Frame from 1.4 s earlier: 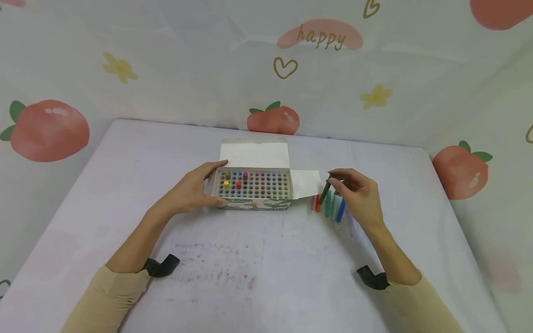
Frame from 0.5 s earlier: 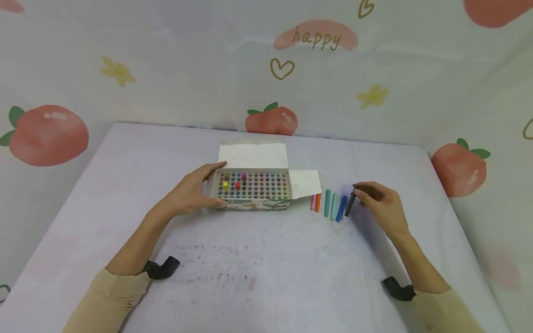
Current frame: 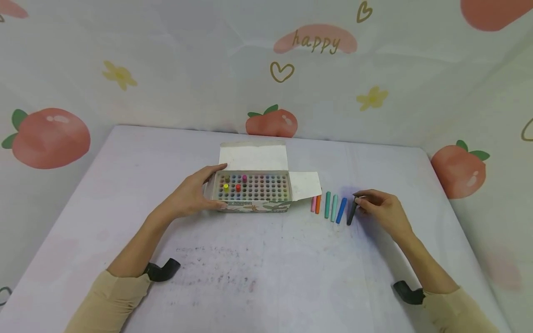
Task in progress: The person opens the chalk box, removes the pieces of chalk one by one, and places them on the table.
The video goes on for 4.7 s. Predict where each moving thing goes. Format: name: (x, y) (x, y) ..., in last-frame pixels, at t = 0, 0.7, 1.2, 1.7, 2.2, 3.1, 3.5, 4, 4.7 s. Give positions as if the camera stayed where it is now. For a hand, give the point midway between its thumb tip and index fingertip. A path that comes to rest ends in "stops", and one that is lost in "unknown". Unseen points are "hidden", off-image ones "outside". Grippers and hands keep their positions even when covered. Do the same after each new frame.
right hand: (355, 199) (356, 202) (355, 199) (346, 191) (326, 189) (284, 178) (270, 175) (256, 173) (245, 178)

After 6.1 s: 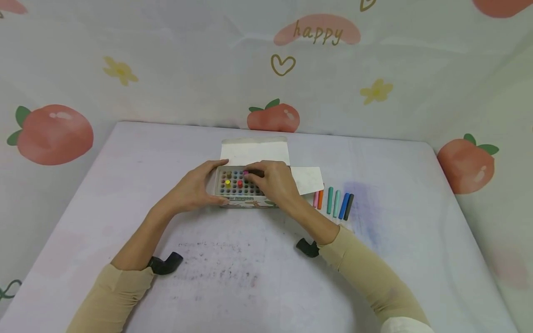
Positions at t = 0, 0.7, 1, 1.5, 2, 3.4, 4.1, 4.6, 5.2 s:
magenta chalk stick: (246, 174) (246, 173) (246, 171) (248, 169) (256, 167) (321, 180) (348, 195) (356, 199) (354, 207)
right hand: (241, 175) (242, 174) (242, 170) (245, 163) (255, 158) (326, 167) (353, 181) (363, 186) (360, 195)

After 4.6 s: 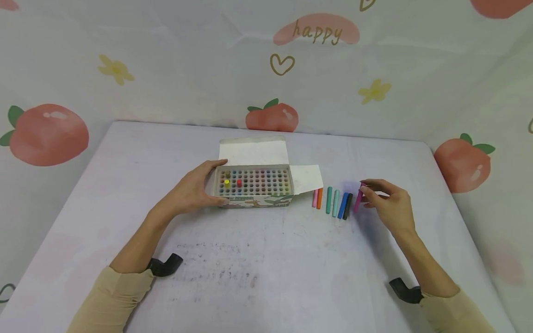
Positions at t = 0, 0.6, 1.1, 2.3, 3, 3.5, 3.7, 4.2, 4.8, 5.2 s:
magenta chalk stick: (359, 199) (358, 208) (356, 211) (354, 206) stops
right hand: (362, 186) (360, 194) (359, 197) (350, 191) (321, 186) (296, 177) (283, 173) (255, 173) (238, 181) (237, 185)

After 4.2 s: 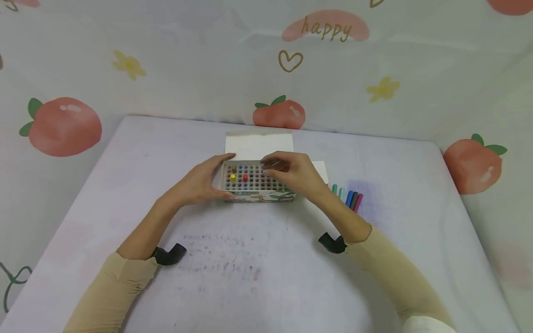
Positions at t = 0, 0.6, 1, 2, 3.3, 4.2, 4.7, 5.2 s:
red chalk stick: (245, 179) (245, 179) (245, 179) (245, 174) (262, 169) (304, 172) (325, 179) (336, 185)
right hand: (260, 169) (244, 177) (243, 180) (241, 176) (257, 160) (303, 160) (325, 166) (337, 173)

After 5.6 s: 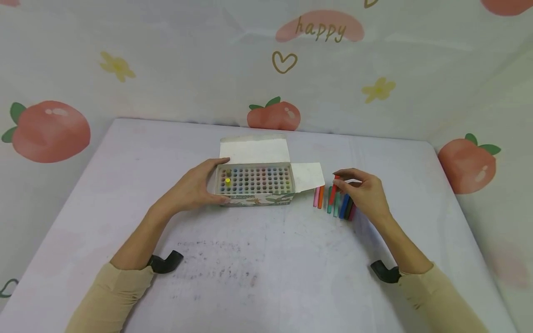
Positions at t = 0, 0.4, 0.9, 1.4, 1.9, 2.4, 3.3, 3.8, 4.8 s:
right hand: (335, 178) (331, 181) (327, 184) (329, 184) (331, 183) (334, 179) (301, 169) (273, 167) (234, 171)

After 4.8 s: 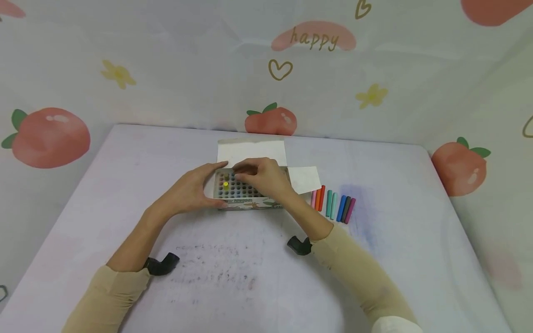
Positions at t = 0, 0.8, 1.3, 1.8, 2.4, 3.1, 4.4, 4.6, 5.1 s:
olive brown chalk stick: (226, 177) (226, 177) (226, 177) (226, 175) (226, 172) (235, 169) (300, 180) (308, 181) (323, 186)
right hand: (231, 174) (224, 179) (223, 176) (222, 178) (223, 170) (230, 163) (299, 168) (307, 171) (324, 175)

